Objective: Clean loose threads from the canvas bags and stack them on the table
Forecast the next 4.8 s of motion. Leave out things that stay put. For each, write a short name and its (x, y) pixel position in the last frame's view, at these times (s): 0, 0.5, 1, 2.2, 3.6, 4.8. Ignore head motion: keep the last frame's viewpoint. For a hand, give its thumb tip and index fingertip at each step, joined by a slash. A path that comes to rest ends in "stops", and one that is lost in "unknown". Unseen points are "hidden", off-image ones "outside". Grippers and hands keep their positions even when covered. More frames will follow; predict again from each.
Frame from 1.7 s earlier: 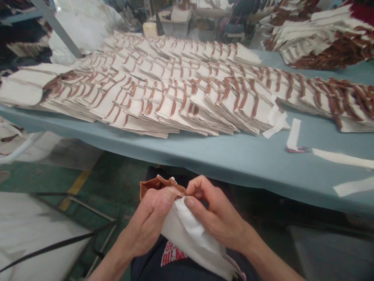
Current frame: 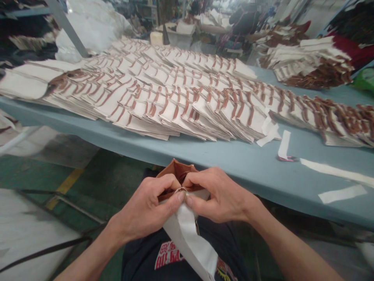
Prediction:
cream canvas bag with brown trim: (186, 228) (186, 226) (188, 228) (192, 222) (188, 231) (188, 223)
left hand: (181, 194)/(176, 205) (181, 199)/(172, 210) (184, 195)/(176, 206) (178, 205)/(192, 198) (183, 190)/(175, 209) (189, 194)/(171, 210)
right hand: (189, 198)/(193, 201) (193, 198)/(197, 206) (193, 194)/(190, 199) (193, 204)/(198, 207) (187, 201)/(193, 213) (189, 194)/(203, 209)

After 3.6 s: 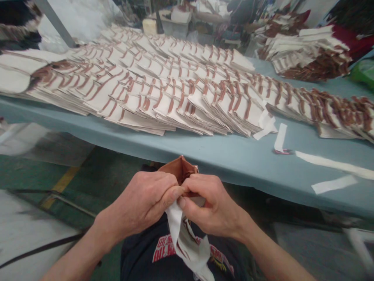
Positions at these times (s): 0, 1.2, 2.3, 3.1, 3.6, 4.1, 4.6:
cream canvas bag with brown trim: (182, 226) (182, 219) (176, 221) (213, 218) (214, 222) (205, 214) (195, 213)
left hand: (177, 186)/(169, 205) (183, 189)/(165, 206) (159, 206)/(140, 226) (189, 180)/(193, 165) (196, 169)/(206, 175) (198, 172)/(197, 186) (191, 177)/(193, 188)
right hand: (182, 197)/(188, 209) (183, 189)/(198, 204) (196, 184)/(192, 187) (227, 168)/(230, 171) (225, 173)/(229, 178) (206, 186)/(209, 178) (205, 180)/(204, 180)

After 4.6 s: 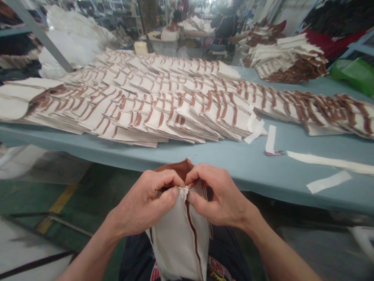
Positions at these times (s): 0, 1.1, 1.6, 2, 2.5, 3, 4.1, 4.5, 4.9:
cream canvas bag with brown trim: (181, 228) (179, 232) (168, 230) (164, 237) (155, 240) (158, 238) (164, 237) (169, 240) (167, 239)
left hand: (177, 191)/(180, 202) (181, 194)/(180, 208) (175, 198)/(171, 209) (171, 201)/(164, 213) (167, 201)/(156, 213) (156, 205)/(157, 215) (161, 196)/(168, 199) (169, 198)/(178, 199) (157, 201)/(167, 198)
right hand: (191, 192)/(191, 192) (186, 200)/(195, 198) (183, 201)/(185, 202) (184, 198)/(179, 203) (169, 212)/(182, 212) (168, 207)/(177, 210) (174, 199)/(182, 201) (177, 193)/(184, 199) (184, 200)/(185, 211)

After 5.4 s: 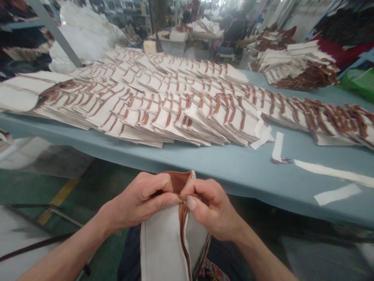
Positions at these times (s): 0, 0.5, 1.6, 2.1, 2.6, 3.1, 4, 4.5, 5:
cream canvas bag with brown trim: (174, 236) (177, 226) (160, 252) (178, 252) (183, 245) (190, 255) (203, 243) (190, 242) (182, 240)
left hand: (177, 195)/(161, 205) (185, 196)/(169, 212) (181, 211)/(171, 219) (192, 196)/(170, 209) (175, 206)/(154, 213) (142, 207)/(137, 208) (204, 205)/(199, 210) (194, 197)/(187, 204) (188, 200)/(177, 210)
right hand: (188, 203)/(190, 213) (192, 196)/(193, 208) (189, 216)/(182, 226) (192, 199)/(194, 208) (210, 202)/(215, 201) (217, 193)/(225, 191) (206, 202)/(217, 201) (201, 205)/(211, 202) (189, 204)/(199, 203)

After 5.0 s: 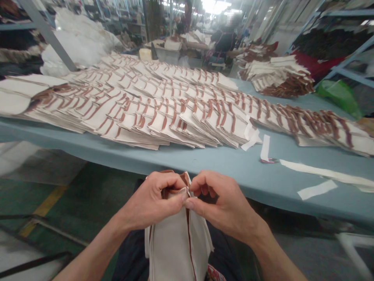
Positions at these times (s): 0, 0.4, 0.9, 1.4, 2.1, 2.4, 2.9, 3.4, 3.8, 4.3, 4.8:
cream canvas bag with brown trim: (178, 231) (177, 236) (180, 236) (180, 236) (176, 234) (179, 236) (189, 229) (187, 230) (188, 235) (189, 235) (186, 239)
left hand: (184, 195)/(173, 204) (178, 198)/(176, 212) (179, 195)/(180, 207) (180, 193)/(180, 206) (176, 196)/(180, 209) (176, 196)/(183, 209) (176, 201)/(184, 213) (178, 205)/(181, 214) (183, 207)/(180, 221) (176, 196)/(173, 213) (169, 195)/(170, 206)
right hand: (184, 199)/(193, 197) (190, 198)/(189, 203) (193, 193)/(191, 201) (189, 196)/(190, 202) (185, 194)/(193, 204) (185, 194)/(193, 201) (192, 201)/(189, 194) (189, 197)/(189, 206) (194, 197)/(193, 209) (191, 192)/(192, 200) (185, 200)/(188, 205)

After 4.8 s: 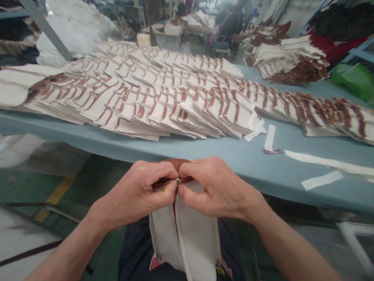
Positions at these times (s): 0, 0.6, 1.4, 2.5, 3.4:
cream canvas bag with brown trim: (185, 225) (185, 217) (179, 224) (187, 220) (180, 217)
left hand: (169, 182)/(169, 194) (176, 181)/(171, 192) (160, 184)/(159, 194) (166, 186)/(175, 184) (172, 184)/(169, 192)
right hand: (184, 188)/(188, 192) (183, 186)/(193, 192) (178, 186)/(181, 192) (180, 183)/(182, 189) (184, 188)/(179, 184)

